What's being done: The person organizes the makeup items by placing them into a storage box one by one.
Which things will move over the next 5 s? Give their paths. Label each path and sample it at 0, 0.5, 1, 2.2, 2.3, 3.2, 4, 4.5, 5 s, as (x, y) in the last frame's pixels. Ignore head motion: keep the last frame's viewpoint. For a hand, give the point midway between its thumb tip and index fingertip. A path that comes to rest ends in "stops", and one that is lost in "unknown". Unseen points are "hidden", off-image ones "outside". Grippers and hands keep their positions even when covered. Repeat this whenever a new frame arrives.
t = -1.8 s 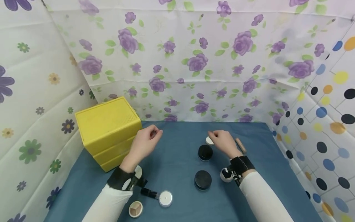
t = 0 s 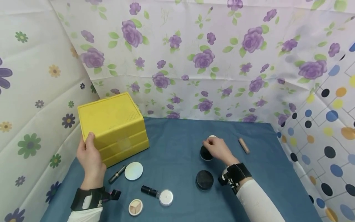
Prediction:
yellow drawer storage box: (114, 128) (124, 126) (139, 124) (148, 123) (148, 123) (160, 123) (169, 120) stops
yellow top drawer with white handle: hidden (153, 116) (164, 120) (170, 125) (170, 125) (172, 130) (170, 130) stops
left hand: (89, 131) (101, 127) (113, 117) (135, 128) (135, 127) (142, 120) (148, 110) (150, 106) (149, 109)
right hand: (204, 144) (203, 144) (194, 137) (174, 103) (174, 103) (186, 111) (192, 123) (192, 125) (192, 129)

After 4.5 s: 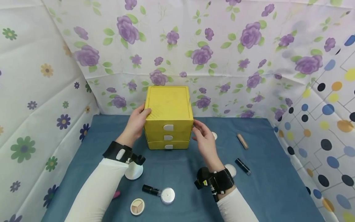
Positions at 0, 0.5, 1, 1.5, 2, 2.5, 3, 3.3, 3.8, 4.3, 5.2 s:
yellow drawer storage box: (169, 117) (169, 116) (169, 115) (169, 115) (169, 113) (173, 113) (173, 113) (173, 113) (172, 110) stops
yellow top drawer with white handle: (169, 126) (169, 127) (169, 126) (169, 125) (169, 125) (173, 125) (173, 125) (173, 126) (172, 129) (172, 133) (172, 136)
right hand: (192, 123) (191, 127) (191, 125) (185, 134) (169, 128) (171, 127) (169, 126) (169, 128) (170, 134) (170, 142) (169, 149)

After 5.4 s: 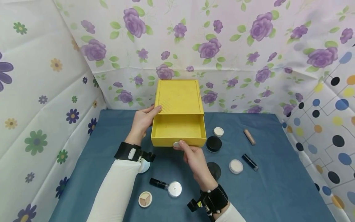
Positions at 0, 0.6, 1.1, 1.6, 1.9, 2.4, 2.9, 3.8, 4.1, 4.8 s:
right hand: (176, 145) (178, 147) (197, 147) (221, 142) (235, 136) (245, 134) (242, 130) stops

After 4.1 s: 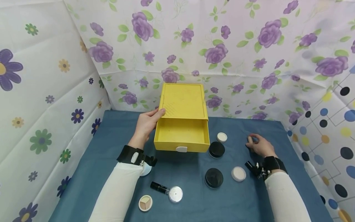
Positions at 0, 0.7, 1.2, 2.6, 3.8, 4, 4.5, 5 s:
beige lipstick tube: (250, 141) (251, 141) (248, 137) (214, 125) (189, 127) (186, 127) (180, 129) (172, 131)
right hand: (244, 138) (246, 137) (243, 129) (210, 118) (185, 122) (182, 123) (174, 125) (166, 129)

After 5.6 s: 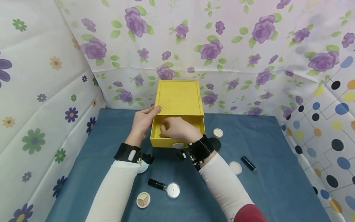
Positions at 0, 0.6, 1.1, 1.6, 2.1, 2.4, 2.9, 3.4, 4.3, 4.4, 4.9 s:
right hand: (160, 129) (157, 132) (154, 128) (161, 123) (189, 124) (201, 125) (213, 130) (225, 135) (241, 146) (241, 151) (240, 157)

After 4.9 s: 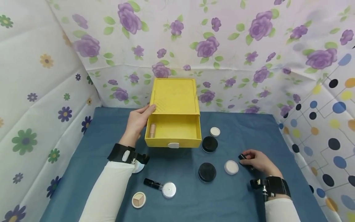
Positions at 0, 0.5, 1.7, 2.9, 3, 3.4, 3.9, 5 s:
black lipstick tube: (245, 162) (245, 160) (247, 158) (238, 142) (237, 140) (231, 133) (216, 130) (174, 127)
right hand: (237, 156) (238, 156) (244, 150) (236, 133) (235, 133) (231, 126) (216, 121) (173, 119)

